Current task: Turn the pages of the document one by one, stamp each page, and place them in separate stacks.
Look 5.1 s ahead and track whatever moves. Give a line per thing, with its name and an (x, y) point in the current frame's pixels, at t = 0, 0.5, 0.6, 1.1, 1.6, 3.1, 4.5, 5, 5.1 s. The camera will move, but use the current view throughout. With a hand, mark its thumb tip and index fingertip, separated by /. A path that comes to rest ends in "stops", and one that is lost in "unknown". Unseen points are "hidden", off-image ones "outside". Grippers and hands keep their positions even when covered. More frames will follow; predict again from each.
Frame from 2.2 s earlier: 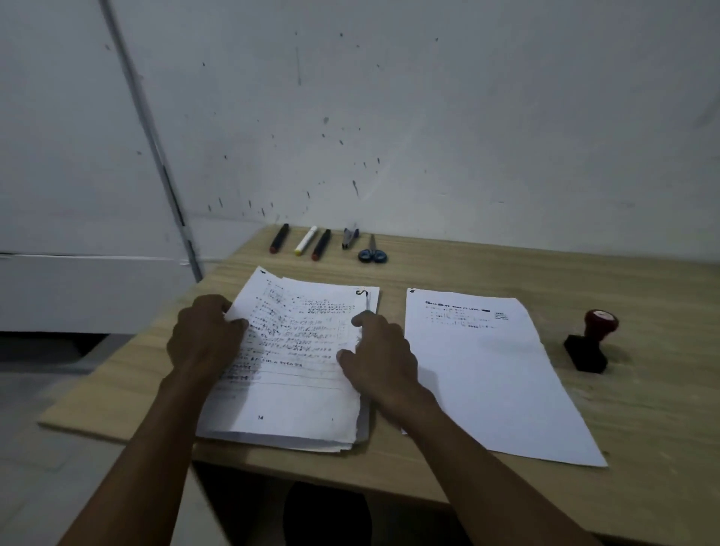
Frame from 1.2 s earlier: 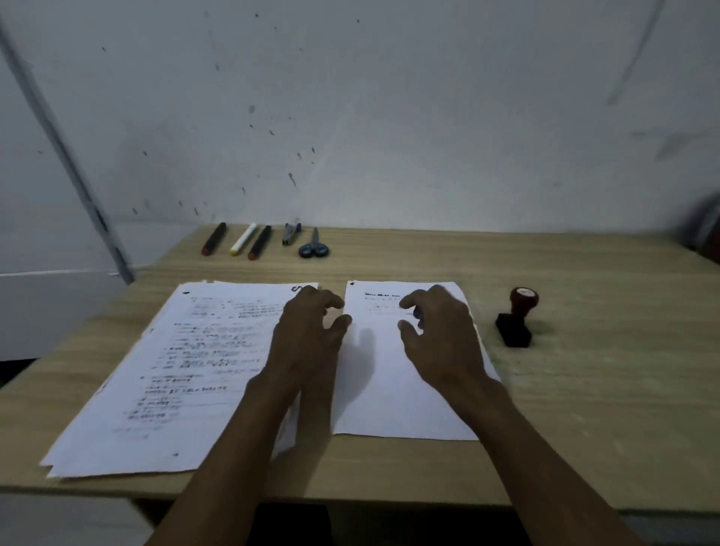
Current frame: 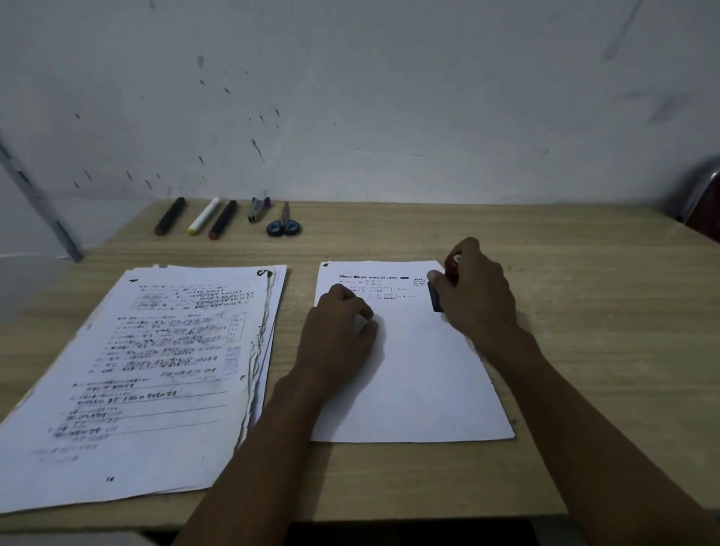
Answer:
red-handled rubber stamp: (443, 281) (432, 291) (431, 295) (433, 309) (431, 313) (508, 300) (500, 298) stops
left hand: (371, 321)/(370, 319) (370, 321)/(370, 319) (369, 321)/(370, 318) (370, 321)/(369, 319) (370, 322)/(370, 320) (386, 324)/(379, 308) (374, 338)/(308, 298) (371, 336)/(318, 310) (372, 336)/(316, 309)
right hand: (434, 269)/(453, 261) (408, 281)/(440, 264) (407, 270)/(441, 251) (433, 272)/(436, 277) (435, 279)/(438, 282) (504, 283)/(505, 275) (428, 340)/(466, 340) (435, 335)/(452, 311) (444, 325)/(454, 296)

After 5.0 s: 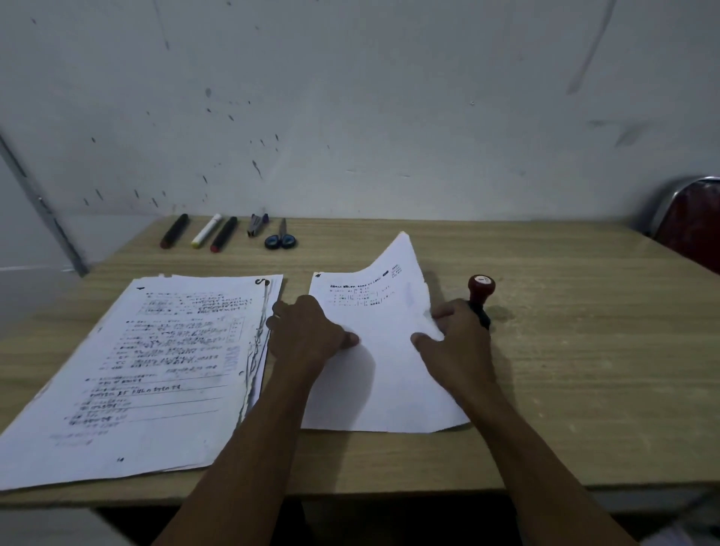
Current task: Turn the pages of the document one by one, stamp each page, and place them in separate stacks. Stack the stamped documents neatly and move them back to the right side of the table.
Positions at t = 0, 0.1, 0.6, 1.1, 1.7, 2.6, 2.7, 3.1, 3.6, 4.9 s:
stack of printed papers: (160, 369) (160, 369) (160, 369) (160, 369) (160, 369) (198, 327) (203, 307) (236, 225) (274, 253) (288, 238)
single printed sheet: (382, 342) (381, 342) (383, 281) (216, 322) (182, 371) (195, 323) (200, 305) (234, 225) (273, 253) (287, 238)
left hand: (359, 336)/(311, 314) (360, 336)/(309, 313) (325, 277)/(314, 314) (156, 304)/(144, 309) (124, 338)/(93, 330) (147, 308)/(138, 277) (141, 298)/(131, 265) (168, 241)/(152, 202) (197, 245)/(197, 197) (223, 284)/(224, 255)
right hand: (416, 334)/(431, 312) (423, 324)/(433, 298) (405, 250)/(382, 244) (277, 318)/(280, 319) (233, 362)/(252, 344) (239, 320)/(305, 284) (250, 292)/(275, 273) (304, 229)/(302, 204) (327, 247)/(328, 216) (347, 287)/(339, 252)

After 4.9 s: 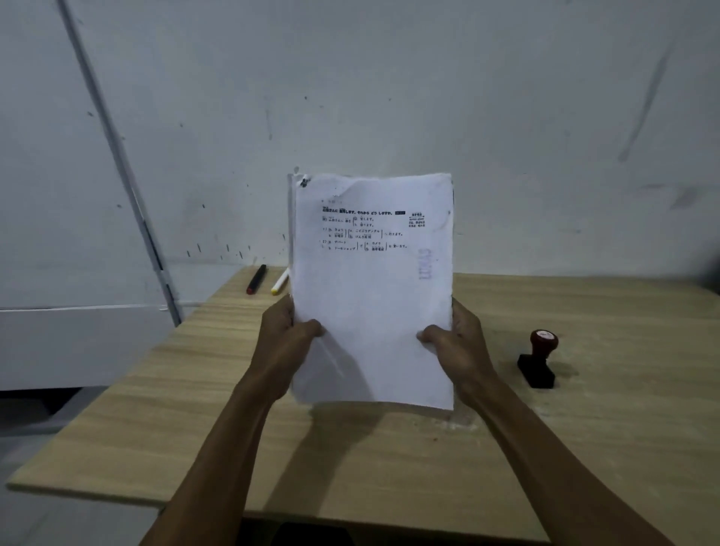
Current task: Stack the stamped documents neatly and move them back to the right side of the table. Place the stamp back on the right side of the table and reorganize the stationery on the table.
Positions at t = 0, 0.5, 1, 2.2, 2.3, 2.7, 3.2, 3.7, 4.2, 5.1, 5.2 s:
stack of printed papers: (372, 290) (503, 276) (650, 314) (673, 317) (675, 316) (682, 316) stops
single printed sheet: (372, 290) (495, 278) (642, 317) (671, 318) (673, 317) (681, 316) stops
red-handled rubber stamp: (539, 359) (539, 359) (539, 359) (539, 359) (539, 359) (539, 359) (542, 357) (544, 355) (540, 353) (528, 349) (531, 350)
left hand: (320, 327)/(321, 303) (456, 264)/(443, 251) (615, 297)/(597, 285) (658, 306)/(636, 300) (660, 306)/(638, 299) (670, 294)/(658, 301) (690, 267)/(681, 271) (529, 279)/(530, 284) (485, 339)/(487, 339) (522, 372)/(513, 327) (525, 372)/(515, 326)
right hand: (423, 335)/(417, 304) (570, 269)/(581, 271) (704, 318)/(703, 309) (718, 317)/outside outside outside (672, 332)/(670, 313) (529, 359)/(542, 330) (530, 361)/(546, 338) (519, 355)/(527, 344) (522, 355)/(528, 342)

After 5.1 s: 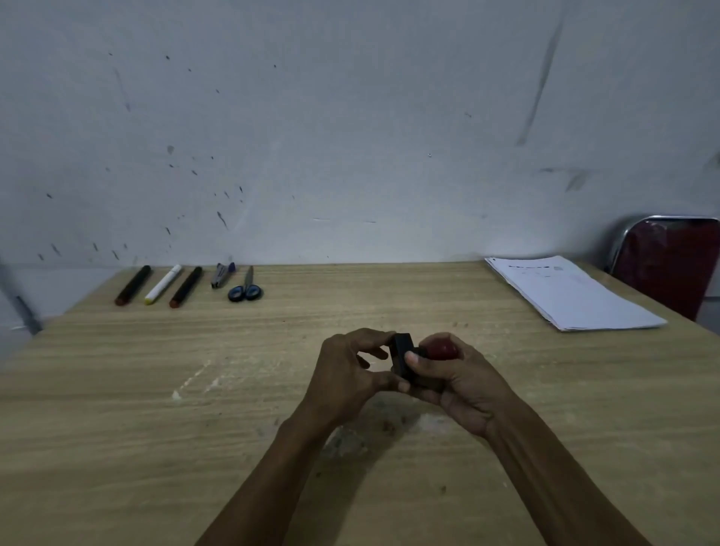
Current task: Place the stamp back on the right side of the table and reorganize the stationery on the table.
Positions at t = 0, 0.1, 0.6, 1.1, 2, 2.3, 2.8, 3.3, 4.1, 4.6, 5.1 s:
red-handled rubber stamp: (420, 356) (423, 356) (454, 329) (485, 285) (479, 256) stops
blue-handled scissors: (246, 287) (246, 287) (246, 287) (246, 287) (246, 287) (246, 287) (246, 287) (246, 287) (267, 285) (359, 325) (459, 364)
small purple and silver stapler: (223, 275) (223, 275) (223, 275) (223, 275) (223, 275) (223, 275) (223, 275) (223, 275) (230, 275) (299, 308) (412, 356)
left hand: (411, 385)/(403, 334) (414, 384)/(406, 332) (441, 355)/(420, 303) (438, 303)/(433, 285) (419, 280)/(417, 266) (416, 274)/(413, 261) (347, 285)/(344, 270) (213, 279)/(214, 277) (230, 275)/(219, 279) (305, 315)/(301, 329) (417, 372)/(401, 363)
right hand: (407, 367)/(418, 351) (410, 367)/(420, 348) (440, 332)/(459, 297) (482, 290)/(489, 263) (475, 261)/(489, 237) (467, 266)/(488, 236) (362, 288)/(365, 276) (256, 289)/(259, 285) (267, 282)/(269, 276) (358, 318)/(363, 322) (460, 356)/(464, 360)

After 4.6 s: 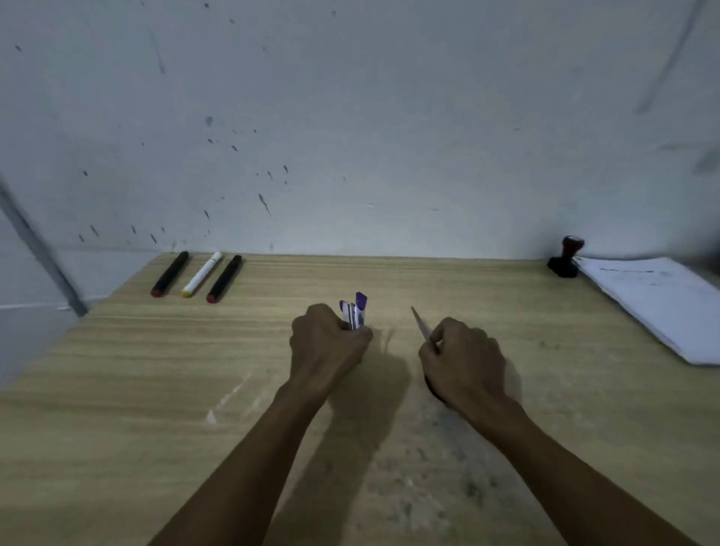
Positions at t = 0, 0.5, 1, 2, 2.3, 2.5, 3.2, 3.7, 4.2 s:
blue-handled scissors: (430, 343) (565, 407) (569, 414) (594, 433) stops
small purple and silver stapler: (354, 315) (498, 389) (519, 390) (515, 395) stops
white marker with yellow end: (202, 274) (202, 274) (202, 274) (202, 274) (202, 274) (202, 274) (213, 273) (317, 344) (405, 401)
black marker with red end: (225, 278) (225, 278) (225, 278) (225, 278) (225, 278) (225, 278) (249, 289) (370, 364) (457, 408)
left hand: (365, 330)/(359, 345) (514, 417)/(496, 408) (538, 418)/(524, 405) (246, 340)/(238, 334) (185, 307)/(184, 303) (178, 280)/(180, 284) (211, 291)/(202, 293) (320, 382)/(305, 386) (419, 447)/(402, 438)
right hand: (429, 334)/(434, 338) (571, 398)/(574, 402) (576, 401)/(578, 404) (299, 363)/(305, 349) (236, 330)/(240, 325) (218, 294)/(226, 291) (239, 304)/(250, 295) (358, 388)/(376, 387) (454, 436)/(478, 435)

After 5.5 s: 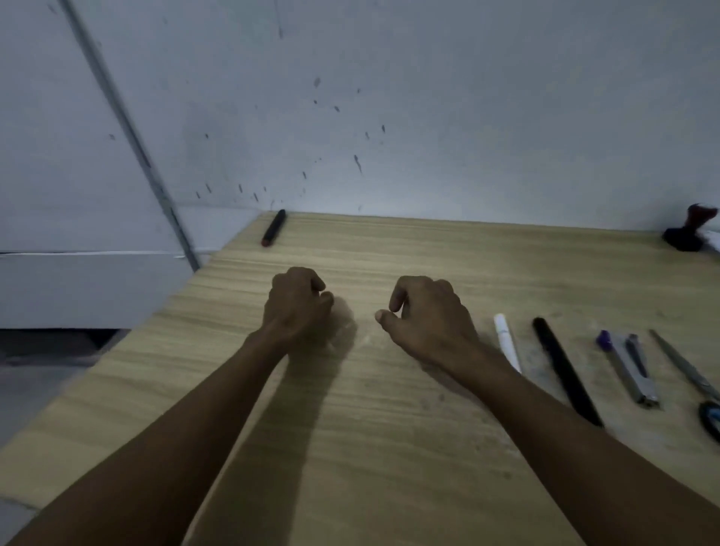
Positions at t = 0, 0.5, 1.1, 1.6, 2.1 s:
black marker with red end: (273, 227) (274, 222) (307, 236) (416, 325) (459, 350)
left hand: (330, 293)/(324, 289) (273, 239)/(258, 233) (307, 249)/(295, 253) (425, 340)/(408, 340) (466, 371)/(445, 364)
right hand: (375, 309)/(391, 308) (331, 271)/(341, 270) (363, 277)/(376, 277) (444, 354)/(460, 355) (526, 387)/(549, 396)

